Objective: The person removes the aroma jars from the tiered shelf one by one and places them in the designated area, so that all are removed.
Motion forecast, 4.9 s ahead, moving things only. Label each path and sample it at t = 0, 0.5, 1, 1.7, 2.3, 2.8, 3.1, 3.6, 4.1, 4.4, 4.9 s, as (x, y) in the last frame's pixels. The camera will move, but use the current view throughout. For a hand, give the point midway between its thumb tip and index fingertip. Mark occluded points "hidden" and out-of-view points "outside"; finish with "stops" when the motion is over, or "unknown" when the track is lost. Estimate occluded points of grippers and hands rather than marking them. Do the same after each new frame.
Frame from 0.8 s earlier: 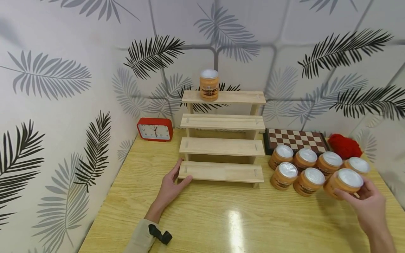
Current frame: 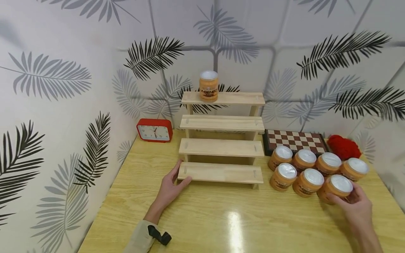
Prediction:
right hand: (325, 182) (329, 178) (337, 168) (313, 144) (275, 123) (249, 101) (236, 91) (217, 87) (207, 85) stops

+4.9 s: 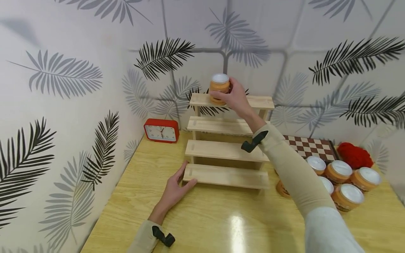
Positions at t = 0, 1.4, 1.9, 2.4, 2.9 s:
orange aroma jar with silver lid: (219, 89) (252, 97) (272, 105) (297, 116) (325, 135)
right hand: (215, 90) (244, 98) (263, 105) (287, 115) (313, 132)

